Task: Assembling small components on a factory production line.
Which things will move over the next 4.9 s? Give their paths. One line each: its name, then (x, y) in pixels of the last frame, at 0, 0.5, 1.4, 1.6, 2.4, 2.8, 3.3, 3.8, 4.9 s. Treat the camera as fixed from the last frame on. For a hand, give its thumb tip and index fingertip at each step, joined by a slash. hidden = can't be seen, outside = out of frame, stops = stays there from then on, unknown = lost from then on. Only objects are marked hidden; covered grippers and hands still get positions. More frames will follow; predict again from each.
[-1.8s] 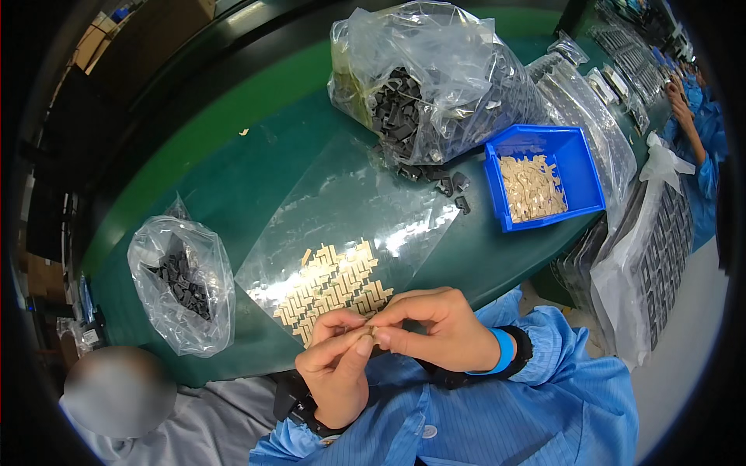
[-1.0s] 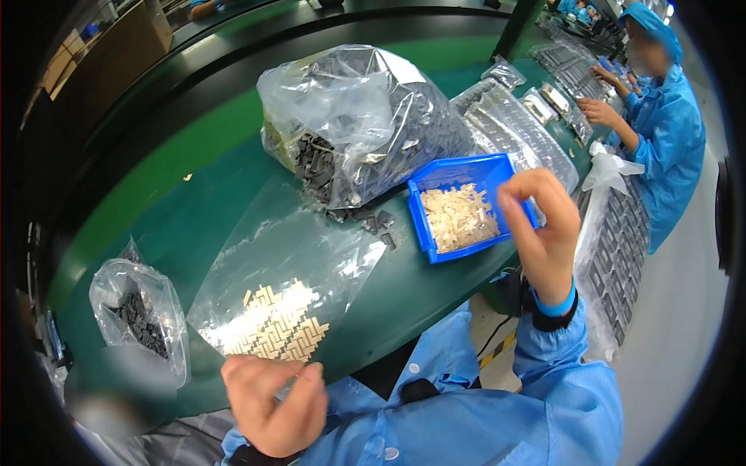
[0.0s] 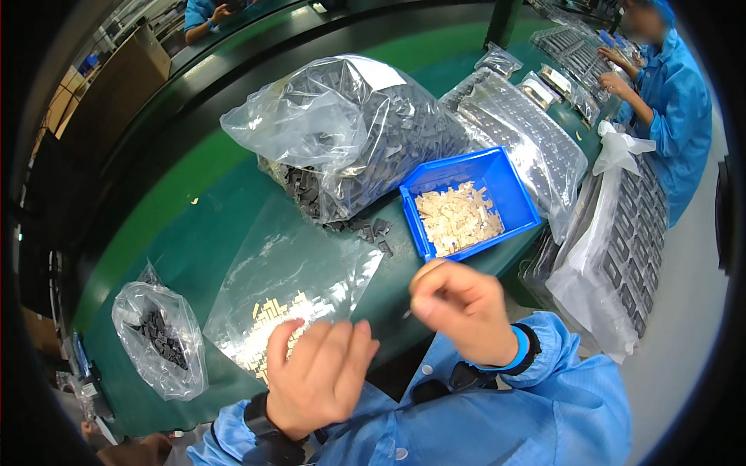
small black plastic part: hidden (380, 225) (330, 361) (328, 358) stops
small black adhesive strip: (408, 313) (450, 295) (330, 356) (326, 347) (327, 347) (327, 347) (326, 350) (326, 349) hidden
left hand: (360, 348)/(365, 330) (391, 265)/(391, 248) (314, 377)/(316, 357) (321, 374)/(321, 353) (323, 370)/(319, 348) (325, 370)/(320, 349) (319, 368)/(322, 352) stops
right hand: (416, 307)/(415, 301) (457, 296)/(459, 291) (343, 360)/(338, 354) (341, 355)/(336, 348) (336, 354)/(336, 348) stops

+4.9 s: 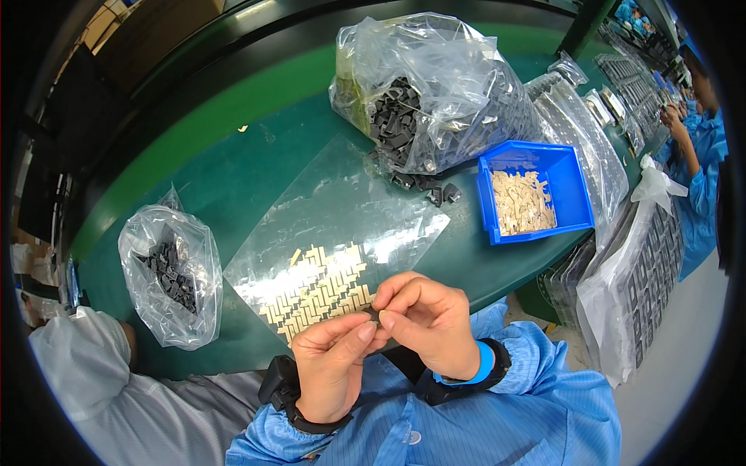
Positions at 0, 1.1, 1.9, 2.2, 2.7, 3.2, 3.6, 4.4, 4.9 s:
small black plastic part: (374, 318) (367, 323) (376, 343) (369, 332) (274, 342) hidden hidden hidden hidden
tan sticker backing paper: hidden hidden hidden hidden hidden hidden (309, 353) (303, 337) (327, 323)
left hand: (360, 330)/(364, 313) (365, 338)/(355, 311) (379, 352)/(370, 306) (349, 336)/(362, 316) (253, 365)/(251, 344) (212, 364)/(205, 356) (308, 366)/(319, 356) (309, 355)/(315, 343) (307, 363)/(302, 366)
right hand: (384, 322)/(387, 317) (381, 321)/(380, 311) (374, 334)/(378, 334) (373, 321)/(375, 323) (364, 373)/(362, 333) (357, 364)/(344, 350) (355, 371)/(343, 357) (319, 358)/(311, 335) (342, 338)/(332, 326)

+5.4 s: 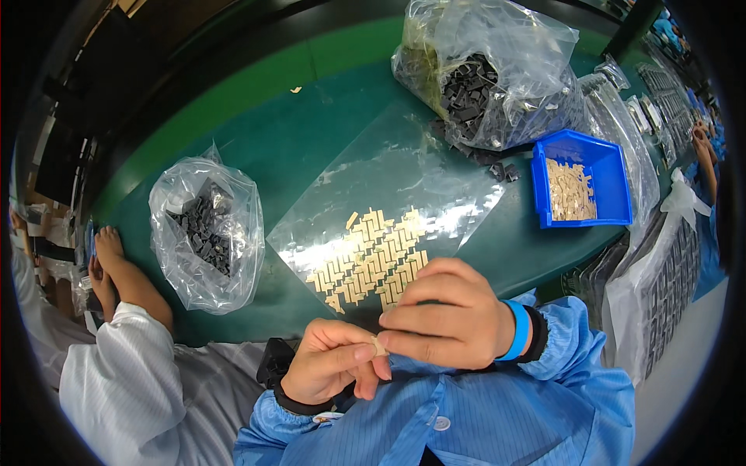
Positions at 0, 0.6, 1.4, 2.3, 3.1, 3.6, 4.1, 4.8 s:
tan sticker backing paper: (380, 346) (381, 323) (381, 312) (381, 319) (530, 217) hidden hidden hidden
small black adhesive strip: hidden hidden hidden (377, 315) (350, 299) (406, 312) (467, 322) (588, 231)
left hand: (360, 348)/(381, 352) (383, 332)/(391, 320) (376, 318)/(385, 316) (381, 323)/(376, 308) (345, 316)/(348, 305) (407, 348)/(435, 350) (452, 340)/(463, 346) (506, 200)/(509, 187)
right hand: (413, 349)/(400, 334) (400, 334)/(393, 317) (405, 316)/(397, 304) (396, 321)/(388, 315) (547, 219)/(549, 214) (587, 210)/(589, 205) (482, 317)/(476, 311) (596, 233)/(598, 229)

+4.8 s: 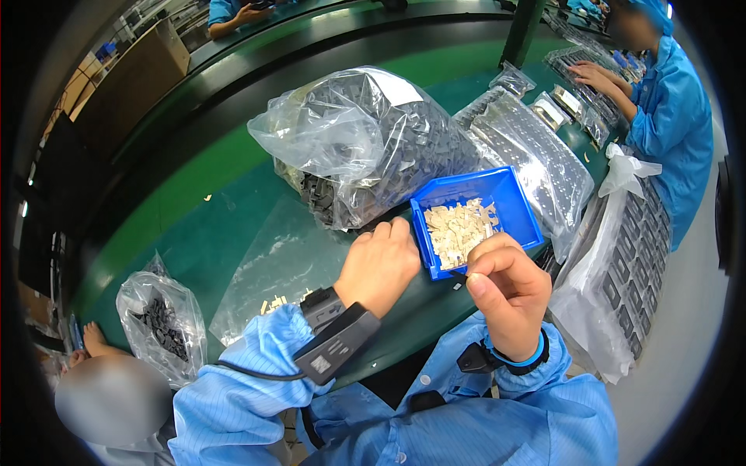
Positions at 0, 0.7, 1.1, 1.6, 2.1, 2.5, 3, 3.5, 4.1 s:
small black plastic part: hidden (343, 319) (317, 361) (324, 364) (323, 356) (323, 360) stops
small black adhesive strip: (458, 282) (410, 309) (336, 360) (329, 353) (327, 347) (324, 349) stops
left hand: (399, 259)/(400, 246) (336, 325)/(336, 300) (306, 375)/(308, 340) (313, 372)/(314, 351) (318, 368)/(314, 345) (323, 372)/(316, 350) (328, 373)/(321, 350) (327, 375)/(320, 351) (320, 372)/(321, 355)
right hand: (468, 282)/(472, 276) (421, 310)/(421, 305) (347, 358)/(346, 354) (339, 363)/(339, 359) (339, 354)/(338, 350) (333, 358)/(336, 354) (333, 358)/(340, 355) stops

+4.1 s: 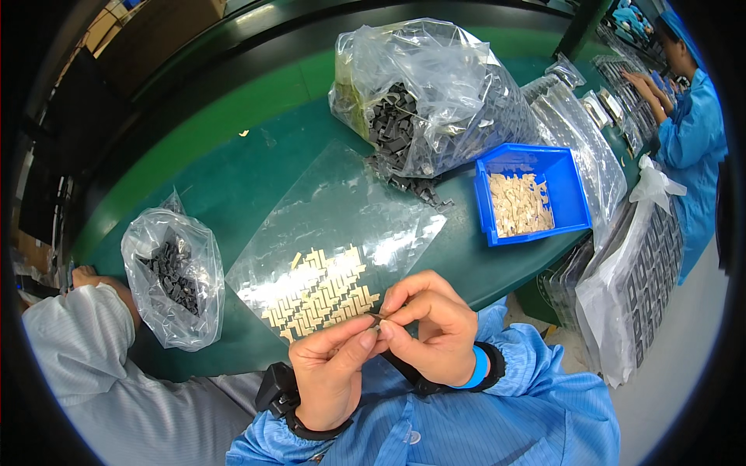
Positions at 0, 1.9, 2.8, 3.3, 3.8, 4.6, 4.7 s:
left hand: (365, 338)/(369, 317) (376, 341)/(369, 315) (368, 337)/(369, 316) (366, 338)/(370, 318) (364, 339)/(355, 307) (365, 348)/(341, 299) (365, 346)/(337, 294)

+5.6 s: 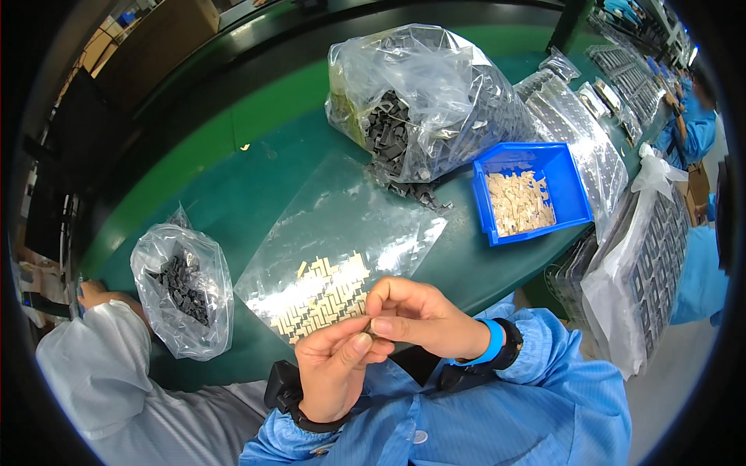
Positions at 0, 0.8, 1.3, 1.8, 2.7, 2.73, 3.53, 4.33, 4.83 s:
clear plastic sheet with tan stickers: (338, 253) (338, 253) (338, 253) (338, 253) (336, 273) (336, 274) (339, 258) (334, 254) (334, 254)
small black plastic part: (371, 331) (361, 325) (217, 361) hidden hidden hidden hidden hidden hidden
tan paper-backed sticker: hidden hidden hidden hidden (313, 360) (313, 360) (331, 323) (340, 360) (345, 361)
left hand: (360, 341)/(364, 312) (341, 330)/(365, 317) (223, 371)/(197, 362) (182, 341)/(170, 332) (342, 386)/(344, 373) (341, 386)/(341, 372) (328, 375)/(314, 360) (335, 369)/(350, 357) (353, 371)/(362, 361)
right hand: (375, 327)/(370, 321) (371, 320)/(358, 317) (372, 366)/(357, 332) (359, 364)/(353, 354) (347, 372)/(338, 361) (344, 374)/(335, 362) (351, 329)/(342, 319) (361, 373)/(350, 355) (361, 365)/(350, 355)

